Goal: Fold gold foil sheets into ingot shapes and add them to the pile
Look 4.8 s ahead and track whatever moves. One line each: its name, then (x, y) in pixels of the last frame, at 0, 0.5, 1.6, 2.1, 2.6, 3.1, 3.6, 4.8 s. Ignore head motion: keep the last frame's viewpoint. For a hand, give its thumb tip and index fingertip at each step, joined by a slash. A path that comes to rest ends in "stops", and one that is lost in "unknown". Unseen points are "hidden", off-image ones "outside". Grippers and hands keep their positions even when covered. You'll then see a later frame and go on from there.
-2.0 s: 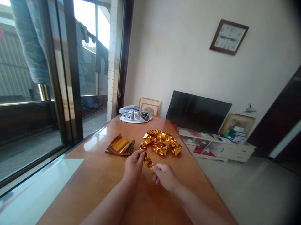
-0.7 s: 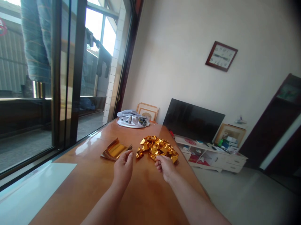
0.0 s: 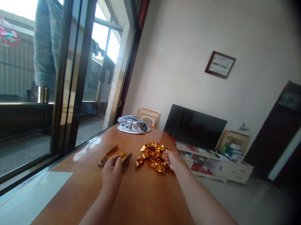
gold foil sheet with white back: (118, 155) (118, 155) (120, 156) (125, 156) (132, 156) (160, 178) (161, 190) (162, 186)

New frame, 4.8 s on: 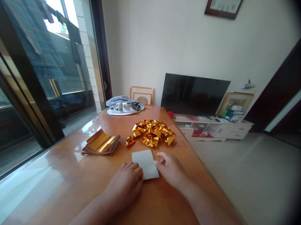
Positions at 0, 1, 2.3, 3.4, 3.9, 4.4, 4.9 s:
left hand: (139, 180)/(141, 183) (142, 183)/(140, 182) (137, 175)/(133, 180) (138, 178)/(152, 179) (137, 180)/(151, 180) (139, 180)/(152, 181) (149, 185)/(151, 187)
right hand: (155, 163)/(156, 156) (154, 174)/(155, 178) (153, 171)/(157, 174) (154, 173)/(159, 171) (161, 165)/(164, 167) (162, 187)/(155, 181) (164, 183)/(162, 186)

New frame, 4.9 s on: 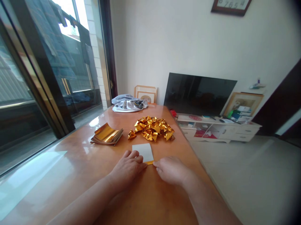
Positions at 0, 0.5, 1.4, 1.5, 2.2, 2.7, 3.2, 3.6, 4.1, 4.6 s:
left hand: (145, 169)/(147, 171) (147, 172)/(149, 172) (130, 171)/(133, 173) (134, 171)/(138, 170) (136, 164)/(139, 165) (139, 158)/(144, 156) (144, 159)/(143, 162) (139, 157)/(139, 160) (139, 159)/(141, 159) (140, 158)/(135, 165)
right hand: (159, 169)/(157, 172) (159, 171)/(158, 173) (159, 166)/(157, 168) (157, 165)/(156, 166) (153, 162)/(152, 163) (152, 159)/(152, 162) (148, 156)/(148, 160) (159, 150)/(159, 153) (149, 158)/(150, 161) (149, 157)/(150, 159)

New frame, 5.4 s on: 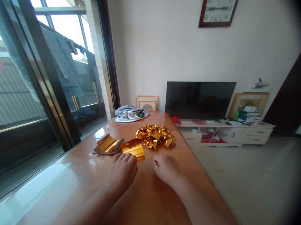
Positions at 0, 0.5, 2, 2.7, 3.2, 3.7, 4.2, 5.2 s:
gold foil sheet with white back: (134, 150) (142, 161) stops
left hand: (135, 163)/(135, 166) (141, 175)/(143, 177) (133, 173)/(134, 172) (142, 180)/(147, 178) (142, 181)/(147, 177) (142, 182)/(148, 177) (128, 178)/(132, 181) (140, 173)/(133, 174)
right hand: (156, 162)/(156, 165) (150, 176)/(150, 176) (152, 172)/(154, 174) (152, 171)/(153, 173) (152, 176)/(147, 171) (156, 187)/(150, 173) (156, 186)/(151, 175) (147, 169)/(153, 175)

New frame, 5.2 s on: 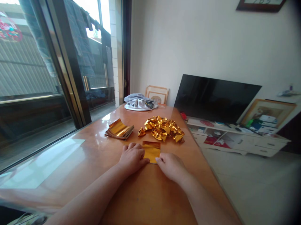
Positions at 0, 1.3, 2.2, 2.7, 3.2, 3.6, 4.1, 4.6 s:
gold foil sheet with white back: (151, 152) (149, 153) (144, 153) (143, 151) (144, 151) (148, 153) stops
left hand: (150, 161)/(143, 160) (144, 162)/(139, 160) (135, 159)/(138, 160) (136, 157)/(139, 160) (138, 160)/(138, 160) (136, 160)/(138, 159) (137, 160)/(138, 159) (138, 155)/(141, 155)
right hand: (157, 158)/(161, 165) (161, 162)/(163, 162) (145, 167)/(148, 164) (140, 165)/(144, 162) (144, 165)/(148, 163) (155, 168)/(158, 166) (160, 159)/(162, 160) (157, 165)/(158, 163)

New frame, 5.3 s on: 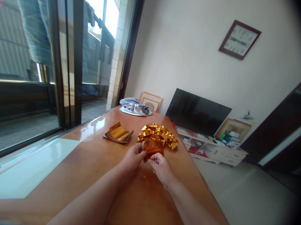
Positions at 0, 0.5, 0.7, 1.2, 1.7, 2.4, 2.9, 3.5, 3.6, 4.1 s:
gold foil sheet with white back: (153, 149) (157, 154) (159, 160) (156, 162) stops
left hand: (148, 153)/(148, 152) (146, 161)/(149, 159) (147, 165)/(149, 164) (150, 167)/(149, 167) (150, 170)/(151, 172) (146, 166)/(147, 166) (146, 166)/(147, 167) (149, 167)/(153, 168) (153, 169)/(155, 174) (153, 174)/(154, 177)
right hand: (148, 160)/(151, 161) (166, 150)/(161, 151) (170, 148)/(165, 149) (154, 177)/(154, 172) (165, 177)/(163, 177) (163, 171)/(164, 172) stops

